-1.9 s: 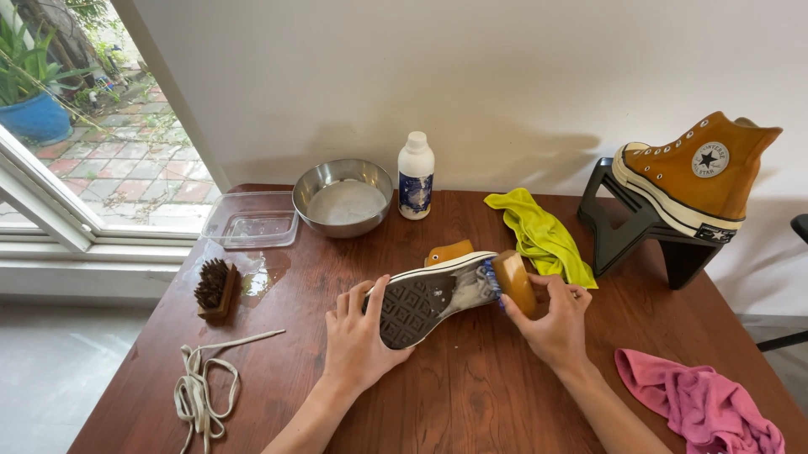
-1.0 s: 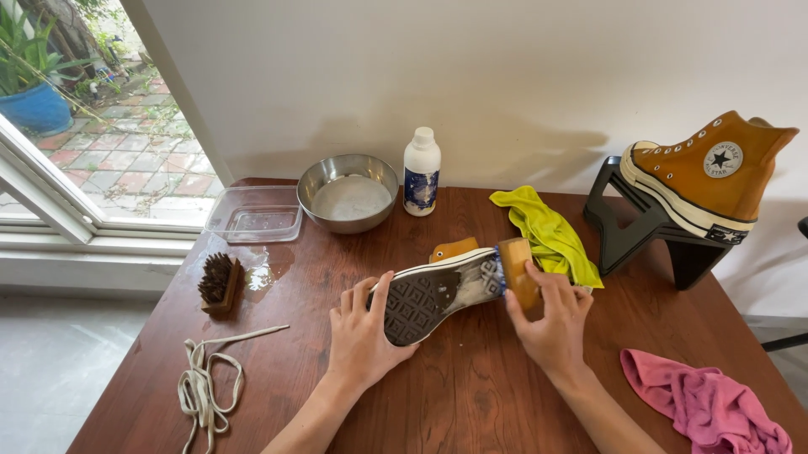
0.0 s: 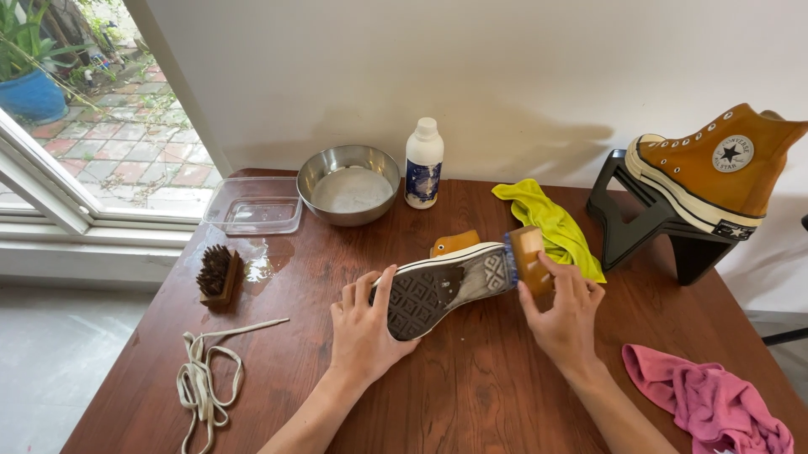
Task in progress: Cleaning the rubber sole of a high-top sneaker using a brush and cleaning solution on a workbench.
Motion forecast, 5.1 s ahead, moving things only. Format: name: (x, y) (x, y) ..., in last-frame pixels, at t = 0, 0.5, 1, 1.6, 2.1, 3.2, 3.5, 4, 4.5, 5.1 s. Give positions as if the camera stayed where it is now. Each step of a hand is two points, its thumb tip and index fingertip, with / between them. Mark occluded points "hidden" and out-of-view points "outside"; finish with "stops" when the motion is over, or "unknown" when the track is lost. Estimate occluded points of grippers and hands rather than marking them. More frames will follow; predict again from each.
wooden brush with blue bristles: (528, 261) (543, 255) (545, 253) (539, 256) (528, 259) (504, 265) (479, 277) (490, 275) (494, 275) (459, 289)
right hand: (521, 285)/(539, 256) (536, 280)/(567, 250) (535, 278)/(562, 250) (530, 280)/(553, 253) (525, 281)/(543, 257) (501, 298)/(513, 256) (483, 307)/(492, 267) (492, 299)/(496, 266) (497, 299)/(501, 266) (473, 312)/(476, 277)

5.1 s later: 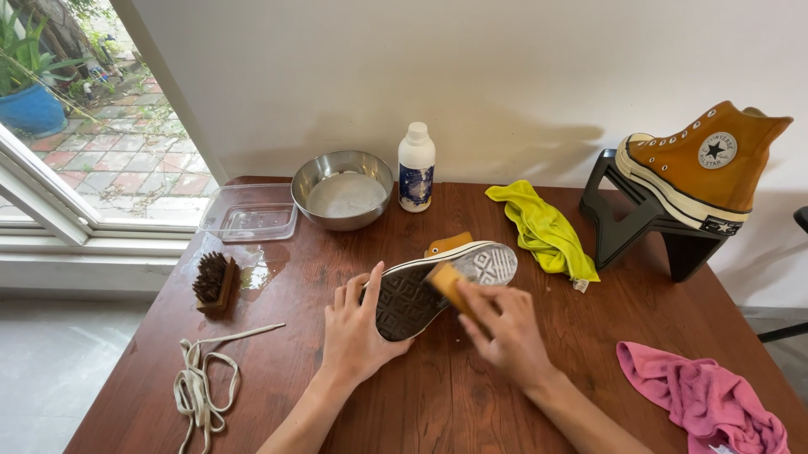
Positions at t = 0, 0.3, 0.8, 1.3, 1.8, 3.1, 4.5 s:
wooden brush with blue bristles: (453, 290) (500, 264) (535, 251) (520, 261) (489, 267) (511, 260) (446, 291)
right hand: (469, 313)/(470, 277) (499, 296)/(511, 254) (531, 277)/(548, 243) (517, 283)/(533, 247) (483, 300)/(502, 258) (508, 284)/(528, 248) (456, 320)/(460, 286)

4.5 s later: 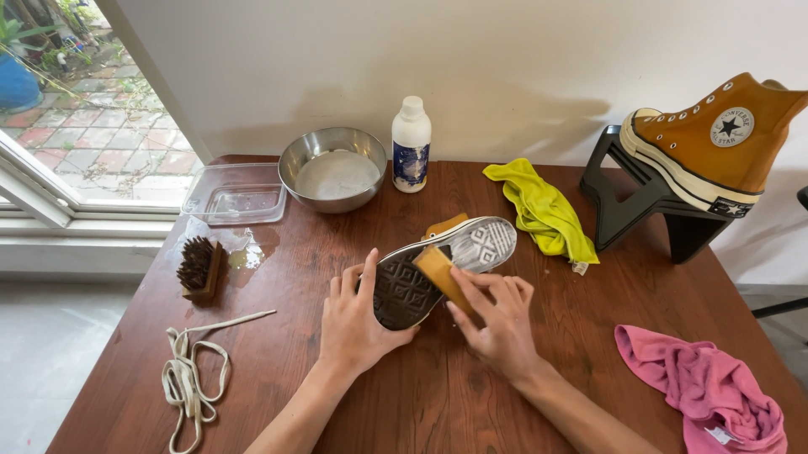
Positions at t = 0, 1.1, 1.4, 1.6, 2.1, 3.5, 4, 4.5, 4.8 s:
wooden brush with blue bristles: (442, 276) (474, 261) (449, 278) (504, 248) (536, 237) (523, 233) stops
right hand: (452, 305)/(456, 271) (472, 290)/(487, 255) (453, 311)/(461, 276) (502, 275)/(518, 247) (533, 255)/(556, 233) (525, 253)/(537, 228) stops

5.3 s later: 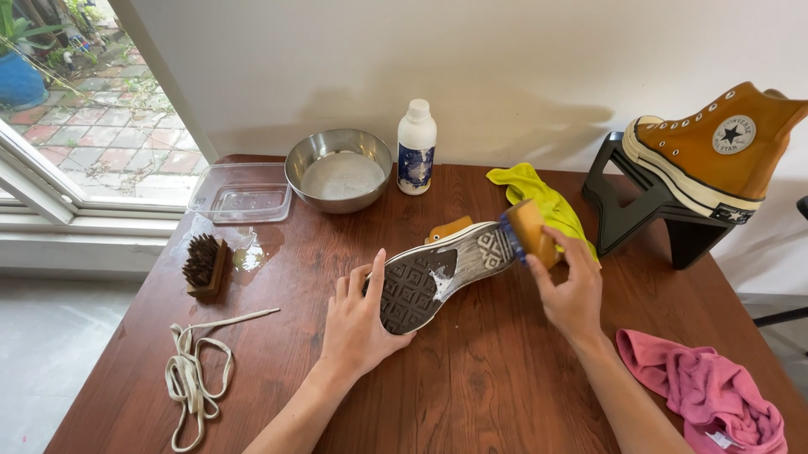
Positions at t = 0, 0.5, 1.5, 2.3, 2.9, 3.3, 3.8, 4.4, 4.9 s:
wooden brush with blue bristles: (528, 233) (532, 233) (490, 261) (500, 254) (522, 240) (481, 262) (494, 258) (499, 262) (486, 265)
right hand: (530, 255)/(545, 229) (531, 257)/(553, 229) (490, 287)/(511, 254) (493, 280)/(515, 252) (515, 265)/(540, 240) (483, 287)/(499, 260) (496, 279)/(511, 253) (499, 288)/(514, 250) (487, 294)/(503, 255)

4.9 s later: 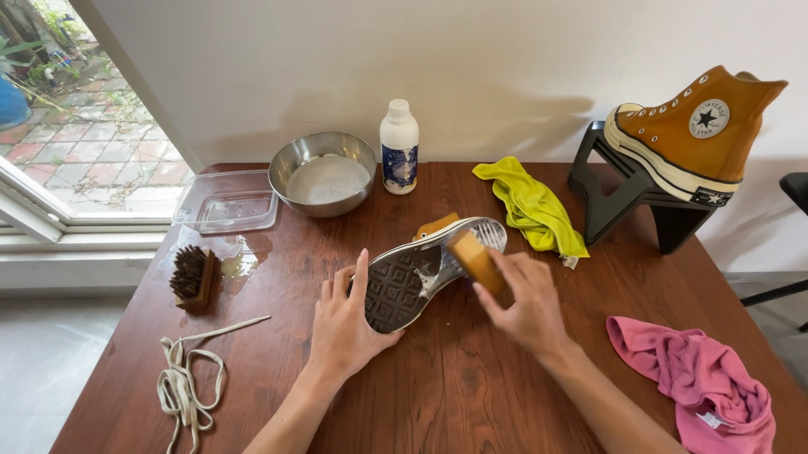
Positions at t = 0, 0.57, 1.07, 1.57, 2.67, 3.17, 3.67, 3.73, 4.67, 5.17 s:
wooden brush with blue bristles: (475, 261) (483, 256) (471, 261) (471, 260) (499, 246) (511, 237) (510, 238) (502, 239) (454, 269) (454, 266)
right hand: (478, 290)/(491, 250) (486, 281)/(499, 245) (477, 282)/(483, 248) (476, 281)/(480, 252) (498, 268)/(506, 240) (513, 258)/(521, 230) (511, 259)/(519, 230) (503, 262)/(510, 234) (461, 292)/(463, 262) (462, 288)/(468, 258)

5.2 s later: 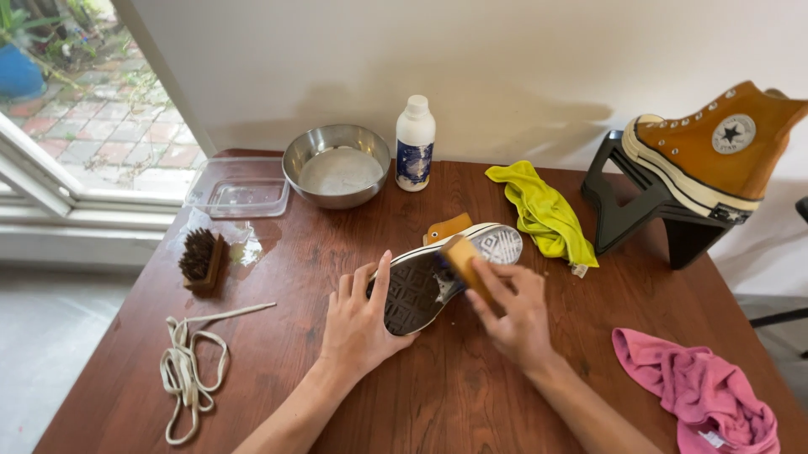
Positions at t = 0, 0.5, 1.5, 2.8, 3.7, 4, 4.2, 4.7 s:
wooden brush with blue bristles: (466, 266) (477, 262) (489, 258) (454, 275) (454, 278) (481, 258) (461, 274) (474, 266)
right hand: (473, 289)/(481, 259) (475, 286)/(488, 256) (486, 278)/(498, 249) (465, 293)/(471, 263) (465, 302)/(472, 269) (481, 286)/(486, 255) (471, 296)/(472, 267) (481, 290)/(476, 265)

